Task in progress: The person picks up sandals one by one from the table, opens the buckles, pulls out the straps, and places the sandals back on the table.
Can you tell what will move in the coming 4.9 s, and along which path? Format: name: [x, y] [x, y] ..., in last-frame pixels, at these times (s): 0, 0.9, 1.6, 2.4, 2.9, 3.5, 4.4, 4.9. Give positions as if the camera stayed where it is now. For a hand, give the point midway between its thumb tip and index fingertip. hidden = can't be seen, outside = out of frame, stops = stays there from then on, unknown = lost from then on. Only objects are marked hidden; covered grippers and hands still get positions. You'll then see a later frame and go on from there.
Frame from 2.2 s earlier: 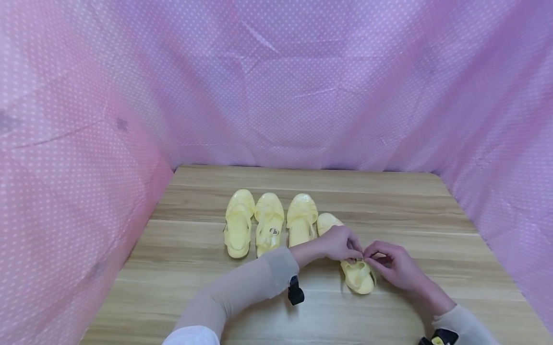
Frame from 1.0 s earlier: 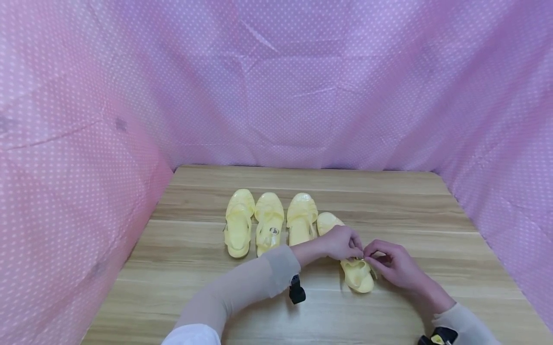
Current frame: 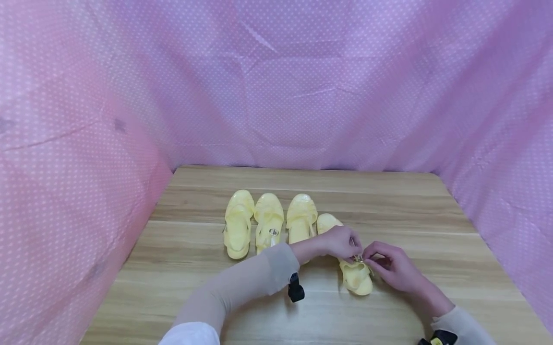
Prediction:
left hand: [361, 256] [359, 258] [358, 256] [358, 253] [359, 255] [359, 258] [350, 266] [348, 265]
right hand: [365, 265] [365, 266] [365, 266] [366, 265] [365, 264] [365, 265] [354, 265] [354, 262]

